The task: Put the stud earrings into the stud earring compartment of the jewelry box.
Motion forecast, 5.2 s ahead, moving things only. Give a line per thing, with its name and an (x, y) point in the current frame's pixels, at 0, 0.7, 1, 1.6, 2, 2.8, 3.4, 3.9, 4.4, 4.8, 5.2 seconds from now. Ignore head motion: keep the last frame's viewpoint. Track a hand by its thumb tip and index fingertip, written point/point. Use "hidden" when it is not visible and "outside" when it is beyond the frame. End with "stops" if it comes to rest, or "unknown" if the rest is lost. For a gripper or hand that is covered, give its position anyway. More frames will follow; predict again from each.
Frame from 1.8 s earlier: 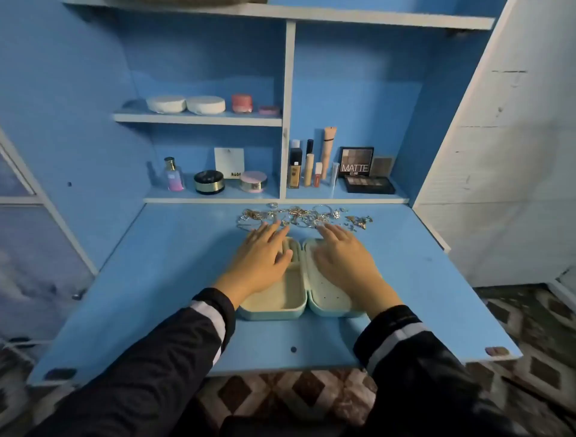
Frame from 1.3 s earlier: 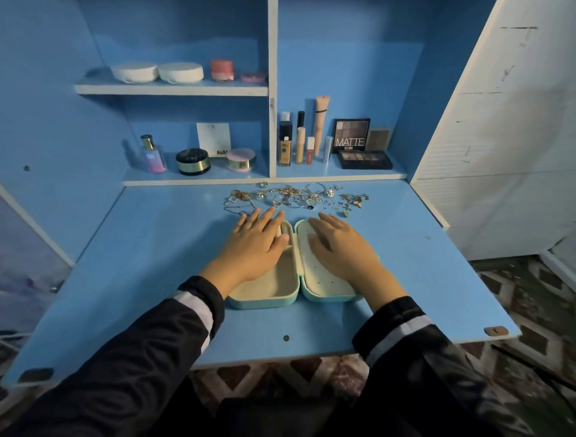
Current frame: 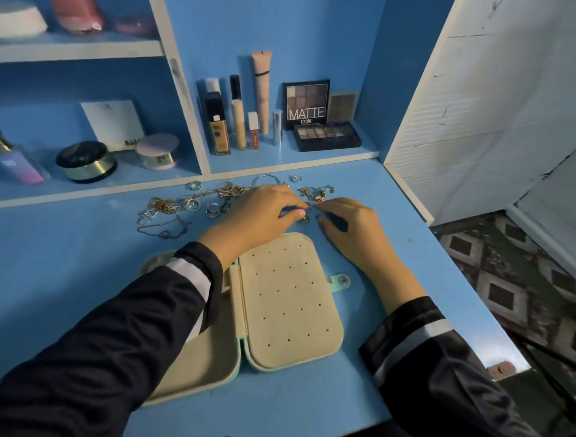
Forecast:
green stud earring: (304, 219) (306, 219) (305, 217) (294, 208) (277, 193) (273, 192) (273, 194) (273, 189) (272, 219) (284, 235) (286, 235)
tiny earring back: hidden hidden hidden hidden hidden hidden (290, 194) (296, 188) (307, 217) (309, 233) (308, 233)
left hand: (303, 209)/(307, 207) (308, 215)/(307, 214) (304, 217)/(307, 214) (291, 209)/(296, 205) (273, 193)/(274, 188) (272, 194)/(274, 187) (272, 196)/(271, 191) (274, 189)/(272, 185) (274, 216)/(277, 206) (285, 232)/(285, 224) (286, 229)/(286, 224)
right hand: (322, 218)/(316, 205) (321, 219)/(316, 212) (322, 219)/(317, 212) (321, 219)/(317, 213) (308, 206)/(303, 202) (298, 201)/(293, 198) (300, 197)/(294, 196) (300, 188)/(297, 190) (311, 219)/(309, 217) (314, 232)/(310, 235) (316, 231)/(312, 233)

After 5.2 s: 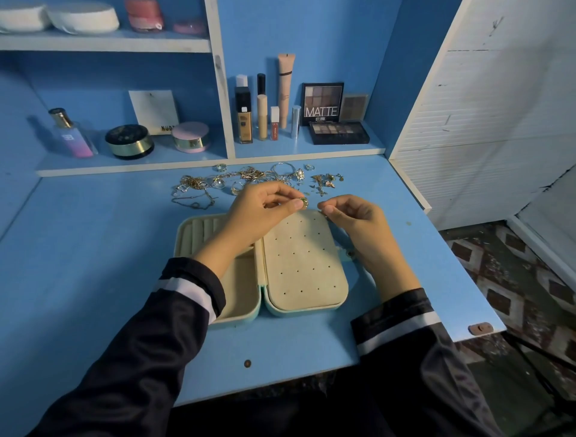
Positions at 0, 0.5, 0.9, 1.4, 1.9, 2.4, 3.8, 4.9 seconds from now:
green stud earring: (304, 201) (300, 195) (303, 199) (305, 197) (307, 197) (300, 189) (249, 186) (250, 184)
beige perforated earring panel of the jewelry box: (303, 259) (304, 250) (304, 250) (304, 250) (304, 249) (300, 246) (264, 239) (264, 238)
tiny earring back: (320, 208) hidden hidden hidden hidden hidden hidden (259, 183)
left hand: (302, 201)/(303, 196) (297, 198)/(300, 189) (298, 200)/(302, 192) (300, 198)/(304, 190) (301, 195)/(305, 186) (296, 188)/(301, 170) (243, 183)/(249, 169) (244, 185)/(248, 172)
right hand: (327, 207)/(323, 208) (330, 195)/(326, 189) (327, 192)/(322, 187) (327, 192)/(323, 187) (327, 192)/(321, 187) (320, 183)/(314, 178) (268, 184)/(263, 181) (265, 185)/(260, 186)

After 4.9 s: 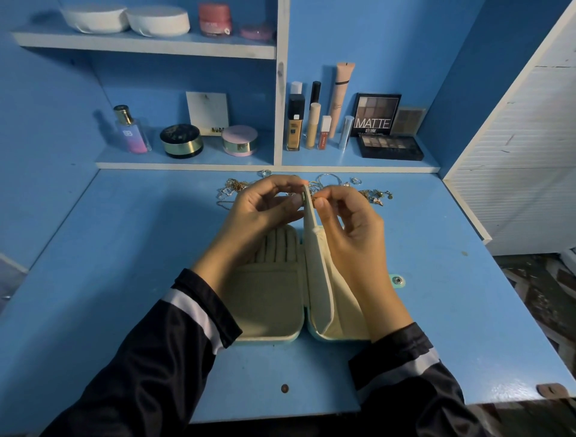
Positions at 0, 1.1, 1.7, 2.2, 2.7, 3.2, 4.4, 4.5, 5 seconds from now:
green stud earring: (303, 198) (302, 198) (303, 199) (303, 200) (303, 200) (304, 199) (304, 199) (304, 199) (327, 198)
beige perforated earring panel of the jewelry box: (316, 259) (316, 260) (316, 260) (318, 260) (318, 259) (319, 259) (317, 259) (317, 260) (334, 264)
left hand: (298, 199)/(302, 185) (297, 200)/(301, 184) (297, 199)/(301, 184) (298, 199)/(302, 185) (297, 200)/(301, 185) (298, 200)/(302, 184) (297, 198)/(302, 184) (297, 199)/(303, 184) (323, 196)/(329, 182)
right hand: (320, 200)/(314, 201) (318, 200)/(315, 200) (319, 201)/(315, 202) (317, 200)/(312, 201) (317, 202)/(314, 200) (315, 201)/(311, 200) (314, 203)/(310, 198) (315, 204)/(312, 199) (344, 202)/(332, 185)

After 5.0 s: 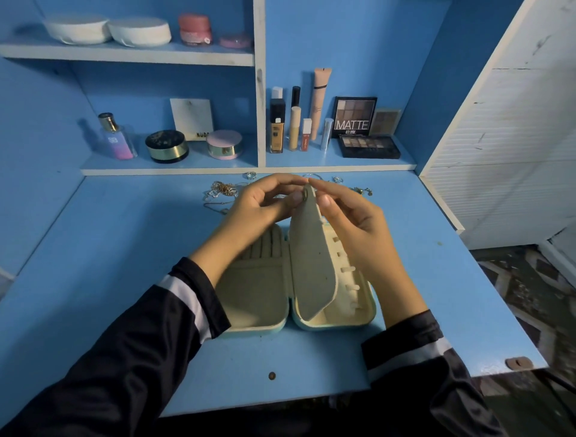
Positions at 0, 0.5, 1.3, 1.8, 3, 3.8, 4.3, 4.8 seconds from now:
green stud earring: (305, 194) (338, 229) stops
small silver stud earring: hidden hidden hidden hidden (349, 207) (349, 207) (349, 207) (339, 197)
beige perforated earring panel of the jewelry box: (312, 254) (334, 270) (331, 276) stops
left hand: (302, 193)/(308, 180) (341, 230)/(341, 209) (341, 244)/(337, 219) (335, 212)/(338, 205) (337, 203)/(343, 198) (344, 203)/(348, 198) (346, 205)/(347, 204) (337, 194)/(334, 193)
right hand: (321, 197)/(310, 182) (358, 231)/(350, 216) (353, 243)/(348, 227) (355, 218)/(352, 210) (358, 207)/(355, 208) (361, 212)/(362, 204) stops

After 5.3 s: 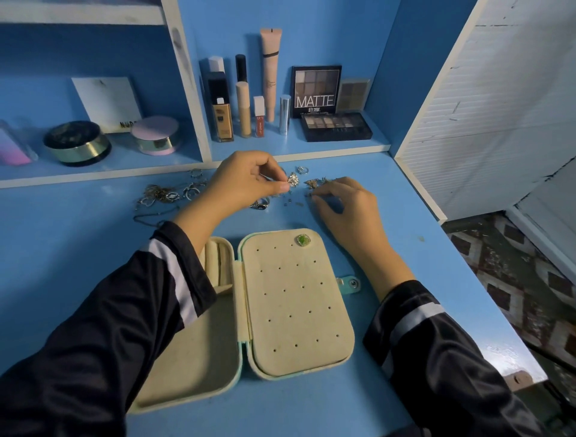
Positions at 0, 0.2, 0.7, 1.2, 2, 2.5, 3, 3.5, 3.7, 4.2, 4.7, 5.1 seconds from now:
small silver stud earring: (291, 185) (282, 178) (273, 171) (275, 172) (290, 194) (298, 227) (303, 244) (309, 248) (311, 251) (312, 254) (311, 250) (315, 250)
tiny earring back: hidden hidden hidden (288, 199) (312, 204) (322, 236) (328, 243) hidden hidden hidden hidden hidden
left hand: (288, 188)/(283, 182) (278, 181)/(272, 171) (271, 175)/(275, 164) (269, 176)/(271, 166) (282, 194)/(285, 188) (290, 227)/(294, 221) (295, 242)/(300, 234) (298, 245)/(305, 237) (299, 246)/(307, 242) (303, 248)/(310, 244) (306, 243)/(312, 236) (306, 243)/(313, 230)
right hand: (318, 199)/(316, 195) (302, 198)/(298, 195) (298, 201)/(293, 196) (295, 202)/(290, 199) (314, 205)/(313, 209) (329, 238)/(324, 242) (335, 243)/(329, 246) (334, 239)/(328, 236) stops

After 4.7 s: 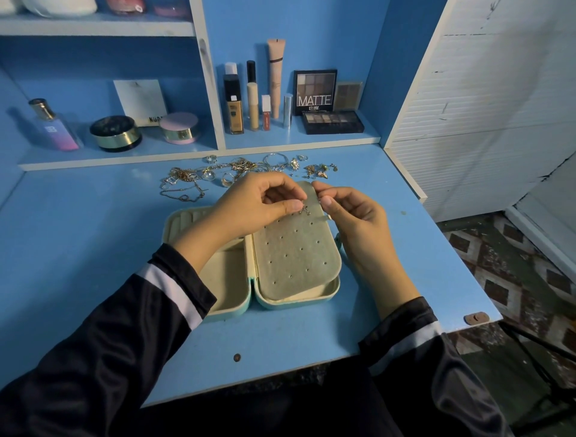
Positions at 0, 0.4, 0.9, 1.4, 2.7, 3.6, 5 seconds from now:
small silver stud earring: (305, 209) (308, 209) (308, 208) (288, 197) (241, 192) stops
beige perforated earring panel of the jewelry box: (296, 243) (297, 243) (297, 242) (284, 234) (255, 234) stops
left hand: (302, 206)/(306, 198) (302, 205)/(307, 194) (304, 202)/(305, 175) (284, 192)/(289, 159) (241, 188)/(235, 155) (243, 190)/(237, 156) (249, 189)/(237, 157)
right hand: (324, 201)/(318, 197) (323, 200)/(319, 197) (325, 197)/(318, 194) (304, 183)/(297, 179) (258, 194)/(253, 189) (252, 192)/(249, 189) (254, 192)/(250, 190)

